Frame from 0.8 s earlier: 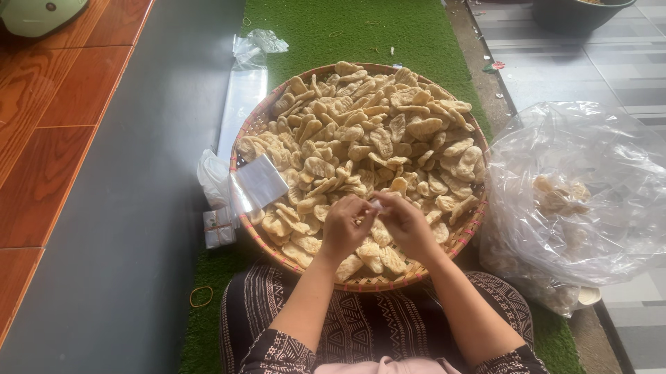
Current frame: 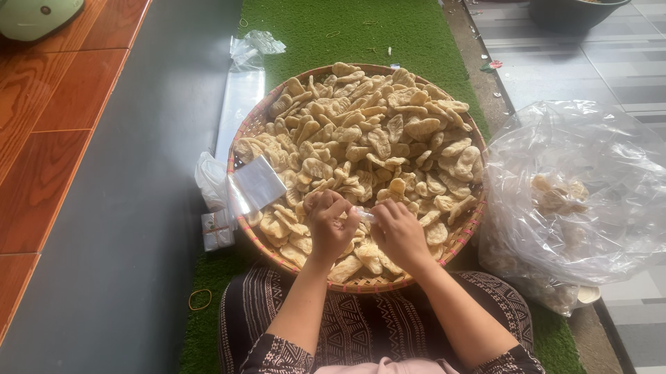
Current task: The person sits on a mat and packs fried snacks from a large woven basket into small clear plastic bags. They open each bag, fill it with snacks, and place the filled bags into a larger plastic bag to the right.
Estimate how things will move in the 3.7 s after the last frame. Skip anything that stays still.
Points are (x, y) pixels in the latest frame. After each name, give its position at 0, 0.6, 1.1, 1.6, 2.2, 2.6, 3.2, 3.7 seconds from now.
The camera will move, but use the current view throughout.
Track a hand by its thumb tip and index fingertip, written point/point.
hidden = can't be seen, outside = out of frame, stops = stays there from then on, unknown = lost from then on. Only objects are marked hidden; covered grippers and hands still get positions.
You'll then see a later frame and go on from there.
small clear bag filled with snacks: (354, 213) (557, 181) hidden hidden hidden hidden hidden hidden
small empty clear plastic bag: (256, 185) (253, 186) (247, 187) (223, 181) (239, 188) (246, 187) (168, 185) (259, 179)
left hand: (352, 211)/(351, 214) (235, 197)/(228, 194) (229, 191)/(225, 195) (209, 185)/(208, 188) (214, 185)/(215, 187) (224, 187)/(226, 186) (167, 202)/(156, 182) (284, 178)/(283, 175)
right hand: (373, 220)/(372, 212) (575, 188)/(613, 174) (517, 182)/(561, 157) (495, 180)/(532, 157) (457, 185)/(483, 159) (454, 183)/(481, 156) (448, 180)/(473, 153) (369, 220)/(371, 192)

